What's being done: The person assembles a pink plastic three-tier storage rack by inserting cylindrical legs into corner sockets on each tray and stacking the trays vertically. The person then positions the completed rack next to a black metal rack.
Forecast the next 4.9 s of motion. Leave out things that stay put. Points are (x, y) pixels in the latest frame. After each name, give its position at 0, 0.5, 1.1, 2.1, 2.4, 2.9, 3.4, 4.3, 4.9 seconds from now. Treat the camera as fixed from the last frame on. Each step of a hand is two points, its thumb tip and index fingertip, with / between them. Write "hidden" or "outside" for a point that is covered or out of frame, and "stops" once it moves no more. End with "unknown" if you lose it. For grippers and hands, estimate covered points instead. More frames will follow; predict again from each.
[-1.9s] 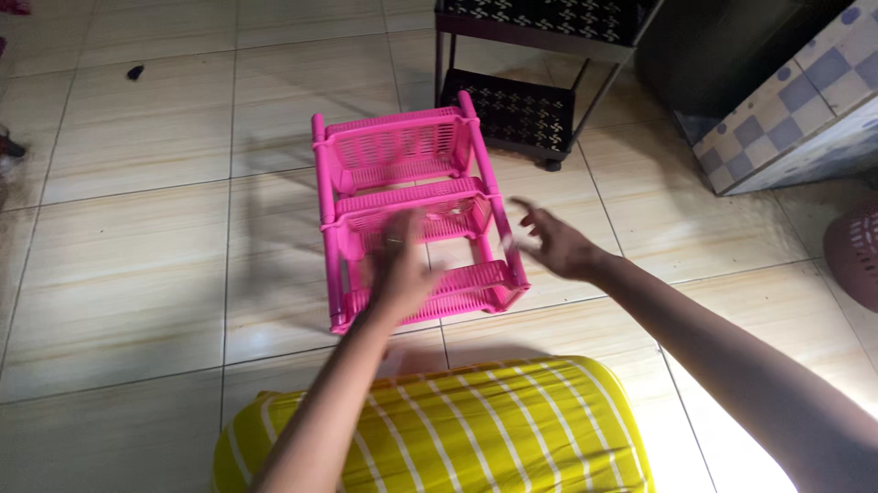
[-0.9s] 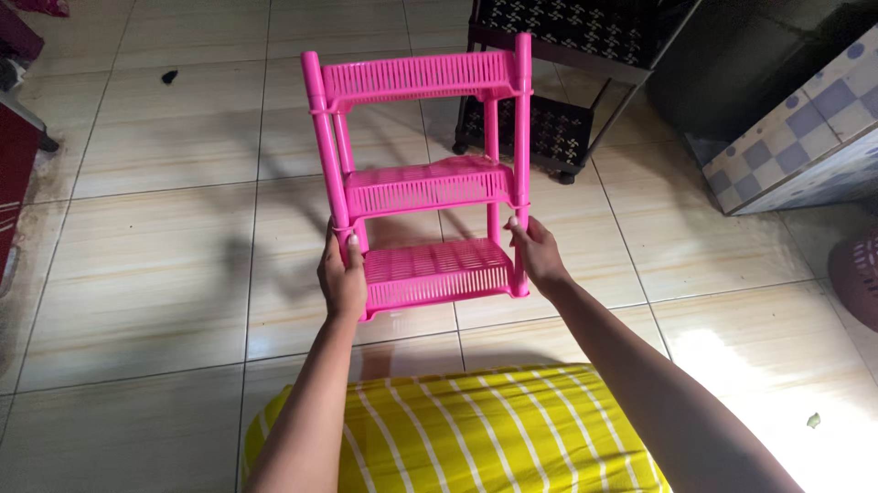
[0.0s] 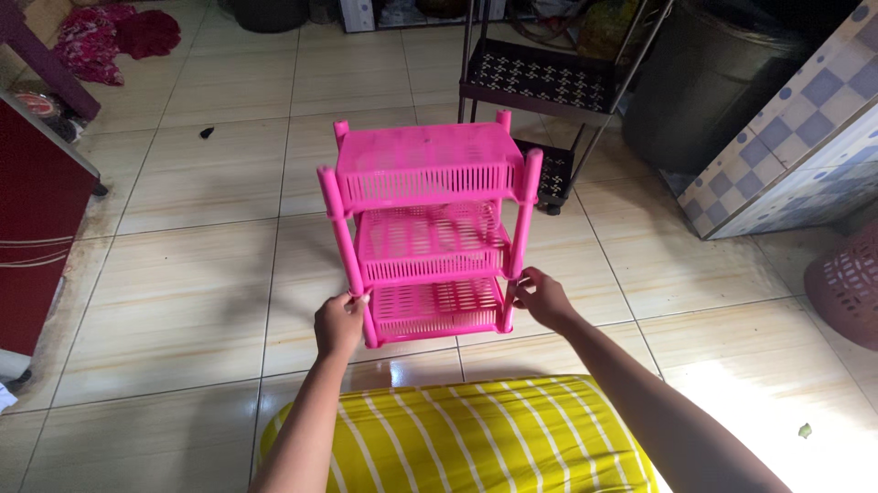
pink plastic three-tier rack: (431, 236) (444, 255) (445, 257) (443, 245) (444, 248) (444, 211) (436, 262) (436, 266) (406, 196)
left hand: (367, 298)/(360, 293) (389, 319)/(359, 301) (384, 300)/(377, 310) (343, 247)/(352, 238) (346, 247)/(354, 238) (344, 262)/(351, 250) (349, 338)/(362, 335) (366, 275)/(354, 251) (337, 250)/(325, 220)
right hand: (515, 290)/(514, 283) (516, 290)/(519, 284) (519, 282)/(524, 292) (542, 213)/(531, 224) (544, 216)/(528, 212) (538, 249)/(531, 234) (533, 312)/(530, 307) (506, 259)/(502, 260) (486, 239)/(491, 222)

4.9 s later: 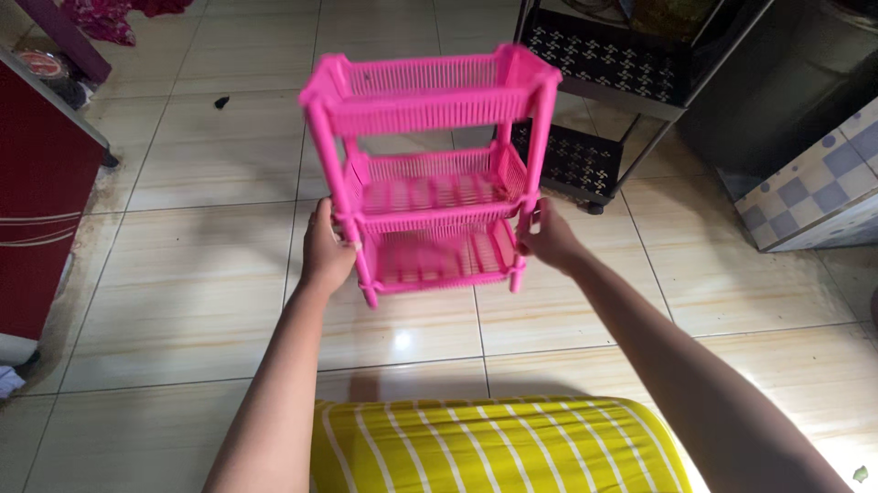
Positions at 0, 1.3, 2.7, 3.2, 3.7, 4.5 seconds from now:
pink plastic three-tier rack: (434, 178) (340, 193) (340, 193) (340, 193) (340, 193) (391, 188)
black metal wheeled rack: (603, 56) (603, 56) (625, 129) (620, 145) (691, 144) (671, 141)
left hand: (355, 236)/(343, 202) (550, 45)/(522, 25) (487, 137)/(480, 154) (468, 173)/(457, 190) (421, 229)/(417, 171) (386, 198)/(396, 180)
right hand: (520, 233)/(527, 214) (670, 125)/(735, 103) (696, 241)/(700, 233) (691, 260)/(692, 251) (659, 288)/(707, 248) (595, 255)/(588, 246)

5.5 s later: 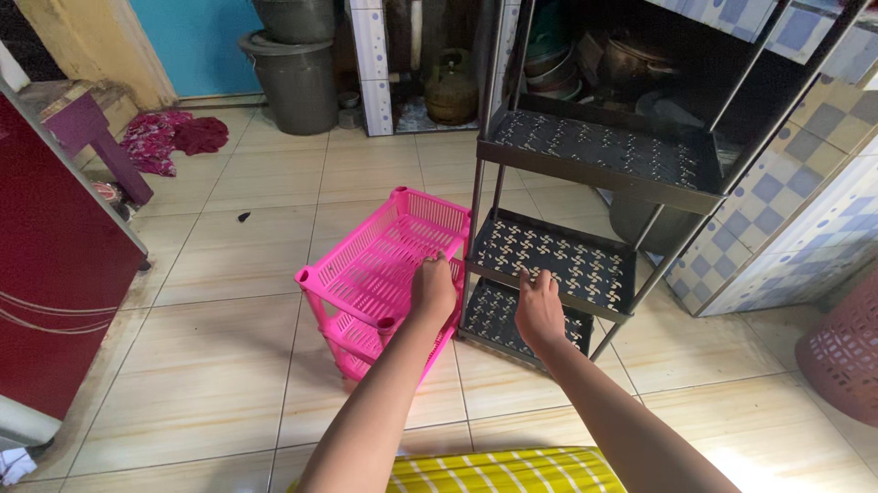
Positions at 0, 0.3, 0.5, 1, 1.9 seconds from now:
left hand: (440, 269)/(439, 255) (445, 276)/(443, 256) (446, 291)/(439, 252) (401, 319)/(402, 302) (315, 308)/(335, 291)
right hand: (530, 301)/(526, 269) (524, 306)/(524, 271) (521, 309)/(522, 270) (607, 274)/(643, 267) (638, 269)/(638, 267)

